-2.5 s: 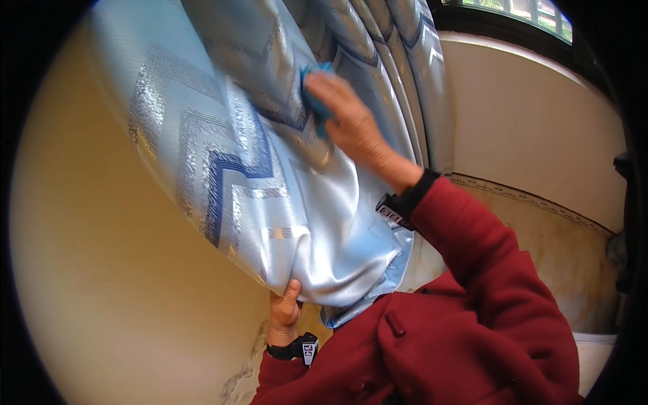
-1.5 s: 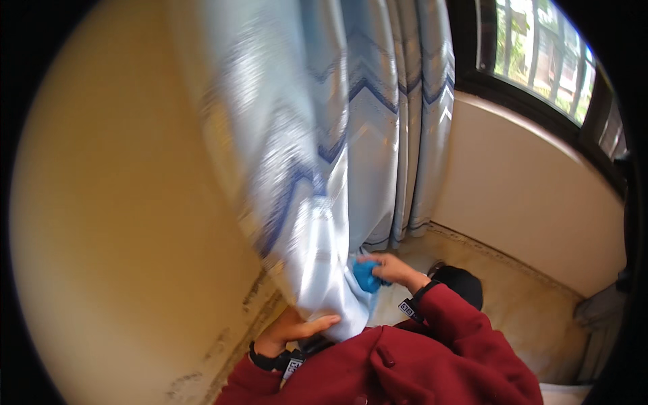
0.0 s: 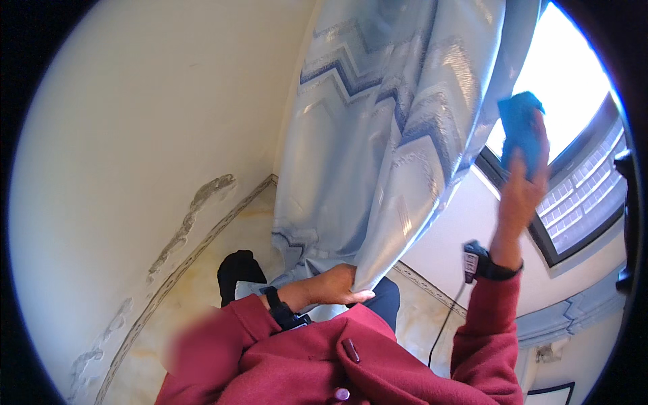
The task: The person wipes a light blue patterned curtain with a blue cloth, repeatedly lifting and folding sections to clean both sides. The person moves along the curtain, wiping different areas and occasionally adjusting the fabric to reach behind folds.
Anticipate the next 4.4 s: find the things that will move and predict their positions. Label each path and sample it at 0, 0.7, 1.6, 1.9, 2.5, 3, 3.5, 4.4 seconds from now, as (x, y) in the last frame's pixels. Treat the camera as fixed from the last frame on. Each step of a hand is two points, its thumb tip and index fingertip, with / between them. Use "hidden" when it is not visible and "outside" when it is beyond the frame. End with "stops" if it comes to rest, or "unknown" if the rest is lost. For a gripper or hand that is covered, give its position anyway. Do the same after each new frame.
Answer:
light blue patterned curtain: (385, 132) (366, 127) (384, 162) (382, 170) (411, 147) (425, 143) (439, 111) (456, 168)
blue cleaning cloth: (520, 130) (449, 13) (395, 207) (356, 257) (355, 290) (379, 317) (514, 257) (407, 148)
left hand: (369, 296)/(365, 286) (357, 270)/(355, 252) (359, 305)/(357, 292) (356, 295)/(355, 285) (366, 306)/(369, 284) (370, 330)/(379, 321) (474, 239)/(498, 218) (398, 161)/(405, 144)
right hand: (508, 162)/(523, 134) (454, 84)/(443, 63) (419, 230)/(404, 225) (371, 264)/(362, 254) (367, 305)/(361, 289) (472, 225)/(522, 215) (449, 266)/(452, 250) (519, 320)/(521, 300)

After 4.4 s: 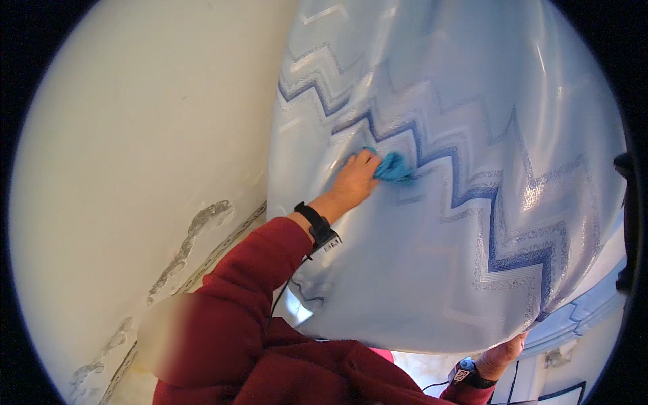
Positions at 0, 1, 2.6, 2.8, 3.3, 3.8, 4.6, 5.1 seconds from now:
light blue patterned curtain: (440, 182) (433, 187) (343, 93) (341, 84) (336, 100) (278, 108) (286, 135) (277, 165)
blue cleaning cloth: (391, 167) (361, 134) (333, 145) (335, 125) (292, 139) (320, 117) (264, 171) (263, 237)
left hand: (383, 180)/(389, 163) (360, 142)/(356, 130) (291, 172)/(285, 152) (287, 179)/(279, 157) (276, 154)/(283, 139) (240, 164)/(238, 145) (249, 218)/(240, 188) (257, 248)/(254, 242)
right hand: (513, 326)/(515, 306) (543, 352)/(543, 344) (337, 151)/(342, 128) (325, 136)/(354, 93) (298, 168)/(296, 146) (329, 123)/(335, 108) (264, 204)/(263, 177) (260, 251)/(252, 235)

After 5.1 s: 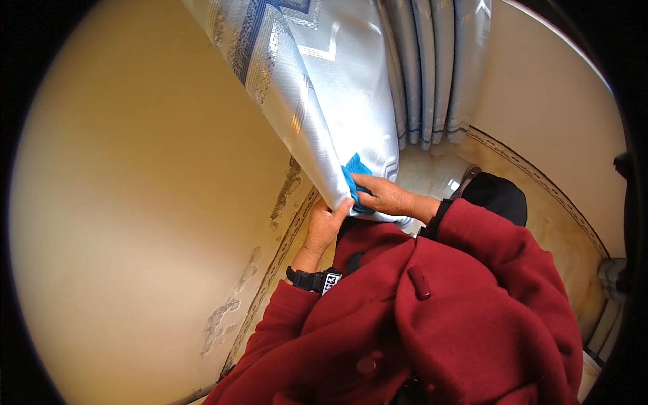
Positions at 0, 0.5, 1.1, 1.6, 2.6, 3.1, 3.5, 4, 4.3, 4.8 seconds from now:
light blue patterned curtain: (334, 86) (315, 114) (303, 123) (300, 141) (338, 108) (337, 98) (328, 94) (336, 106) (320, 130) (307, 116)
blue cleaning cloth: (356, 180) (354, 206) (376, 173) (370, 173) (364, 207) (363, 182) (315, 147) (328, 179) (389, 113) (358, 171)
left hand: (350, 203)/(346, 193) (280, 203)/(271, 193) (220, 205)/(234, 191) (248, 204)/(252, 202) (314, 166)/(282, 147) (290, 162)/(303, 158) (283, 214)/(315, 200) (270, 236)/(297, 215) (272, 239)/(297, 225) (307, 234)/(296, 223)
right hand: (356, 201)/(342, 181) (364, 223)/(349, 201) (389, 185)/(372, 169) (389, 189)/(370, 172) (376, 225)/(364, 210) (372, 200)/(361, 181) (347, 145)/(327, 136) (358, 182)/(332, 178) (404, 131)/(403, 136) (335, 236)/(336, 229)

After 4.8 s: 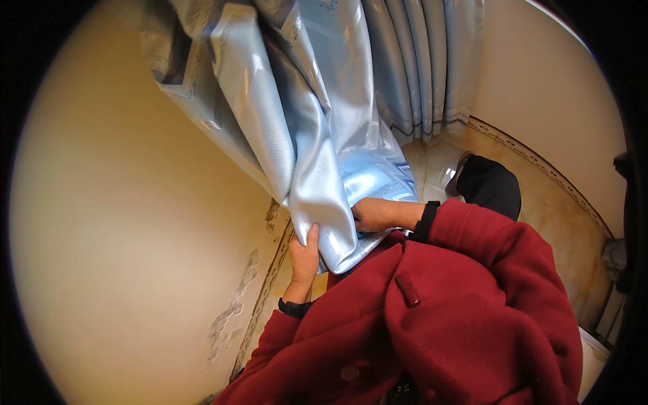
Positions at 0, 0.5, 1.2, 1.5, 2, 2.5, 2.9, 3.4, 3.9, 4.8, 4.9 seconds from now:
light blue patterned curtain: (314, 111) (321, 96) (309, 100) (315, 105) (326, 115) (327, 65) (333, 32) (336, 9) outside outside (383, 16)
blue cleaning cloth: (366, 161) (341, 216) (370, 165) (377, 95) (400, 121) (384, 163) (362, 124) (390, 33) outside hidden hidden
left hand: (320, 227)/(308, 218) (332, 197)/(308, 177) (294, 224)/(320, 209) unknown
right hand: (348, 227)/(348, 221) (353, 236)/(353, 230) (366, 193)/(350, 177) (387, 98)/(376, 76) (398, 108)/(387, 92) (400, 158)/(379, 143) (383, 155)/(363, 141) (366, 68)/(357, 57) unknown

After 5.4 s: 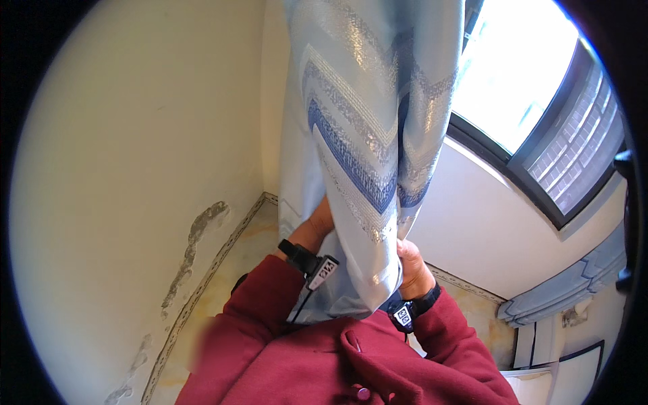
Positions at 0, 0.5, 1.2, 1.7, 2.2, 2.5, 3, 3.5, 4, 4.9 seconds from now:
light blue patterned curtain: (364, 147) (362, 140) (330, 132) (334, 137) (398, 153) (421, 156) (315, 147) (320, 127) (349, 106) (296, 96)
blue cleaning cloth: hidden (453, 206) (397, 175) hidden hidden hidden hidden hidden outside (242, 205)
left hand: (368, 196)/(353, 167) (306, 219)/(318, 212) (357, 280)/(356, 245) (377, 264)/(375, 253) (295, 173)/(276, 159) (315, 166)/(318, 166) (202, 208)/(207, 203) (309, 230)/(301, 214) (322, 255)/(327, 231) (256, 269)/(258, 248)
right hand: (399, 246)/(364, 233) (458, 195)/(450, 182) (395, 171)/(387, 155) (367, 223)/(364, 213) (529, 263)/(512, 250) (544, 246)/(533, 240) (426, 193)/(408, 191) (330, 230)/(317, 226) (486, 26)/outside (278, 239)/(240, 260)

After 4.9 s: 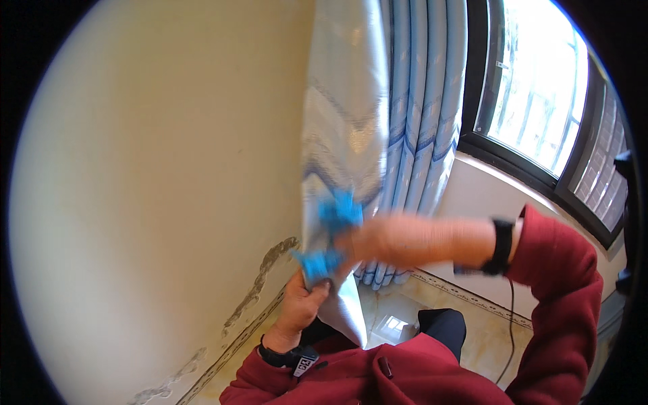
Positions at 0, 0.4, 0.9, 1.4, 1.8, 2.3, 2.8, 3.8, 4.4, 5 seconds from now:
light blue patterned curtain: (364, 147) (347, 197) (318, 223) (330, 260) (310, 259) (368, 235) (386, 204) (350, 231) (335, 237) (323, 244)
blue cleaning cloth: (331, 231) (331, 99) (333, 314) (341, 312) (334, 337) (416, 304) (489, 260) (442, 316) (434, 292) (433, 290)
left hand: (333, 285)/(336, 268) (317, 296)/(326, 276) (303, 322)/(294, 299) (256, 282)/(277, 267) (248, 257)/(264, 256) (344, 240)/(365, 255) (435, 289)/(436, 297) (360, 324)/(355, 340) (344, 332)/(338, 351) (349, 345)/(341, 347)
right hand: (357, 257)/(328, 271) (362, 145)/(341, 116) (351, 318)/(332, 305) (354, 324)/(335, 311) (337, 359)/(325, 350) (427, 295)/(422, 291) (485, 279)/(490, 254) (437, 332)/(440, 312) (437, 311)/(435, 296) (438, 309)/(438, 296)

